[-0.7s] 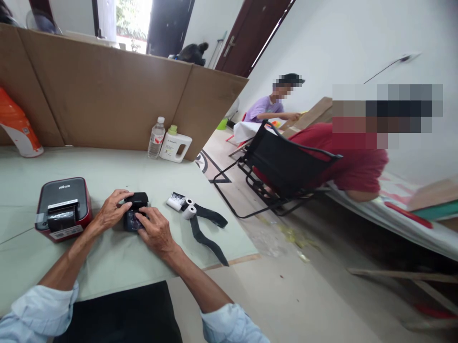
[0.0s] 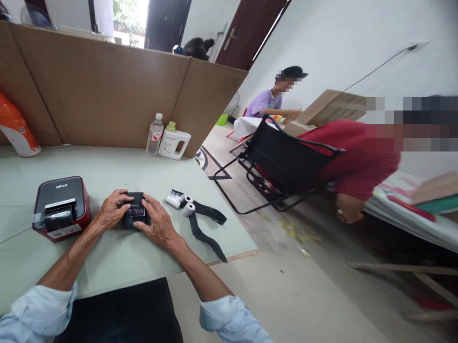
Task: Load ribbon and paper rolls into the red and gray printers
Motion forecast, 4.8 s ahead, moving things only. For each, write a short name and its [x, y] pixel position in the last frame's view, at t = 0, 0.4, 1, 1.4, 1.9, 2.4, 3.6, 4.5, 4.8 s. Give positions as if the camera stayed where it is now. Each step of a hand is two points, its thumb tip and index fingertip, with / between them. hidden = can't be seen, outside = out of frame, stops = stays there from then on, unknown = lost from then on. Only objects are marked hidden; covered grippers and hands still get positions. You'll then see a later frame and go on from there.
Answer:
left hand: [128, 205]/[134, 200] [128, 209]/[132, 197] [130, 227]/[131, 199] [130, 226]/[130, 197] [130, 226]/[133, 194] [130, 225]/[133, 194] [130, 226]/[132, 190] [133, 226]/[136, 188] [128, 222]/[140, 195]
right hand: [134, 224]/[138, 200] [134, 229]/[144, 198] [134, 227]/[140, 199] [133, 227]/[141, 198] [133, 226]/[140, 198] [132, 227]/[141, 195] [130, 226]/[141, 192] [133, 229]/[143, 192] [144, 211]/[145, 192]

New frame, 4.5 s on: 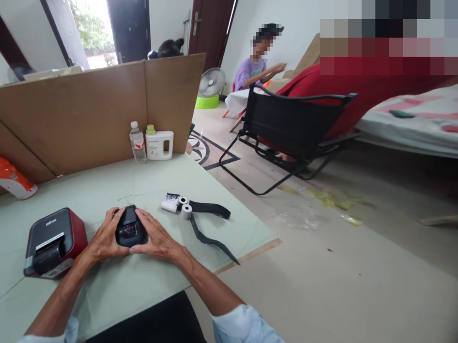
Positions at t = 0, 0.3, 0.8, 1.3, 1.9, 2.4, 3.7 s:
small dark gray printer: [130, 227] [129, 230] [128, 235] [128, 236] [127, 240] [126, 241] [128, 210]
left hand: [131, 247]/[126, 207] [125, 245]/[124, 216] [124, 247]/[126, 229] [116, 245]/[129, 235] [115, 248]/[129, 243] [114, 252]/[127, 238] [133, 229]/[118, 193]
right hand: [129, 251]/[133, 209] [134, 231]/[135, 208] [135, 230]/[133, 215] [135, 236]/[134, 217] [137, 239]/[132, 219] [137, 235]/[131, 220] [145, 218]/[138, 218]

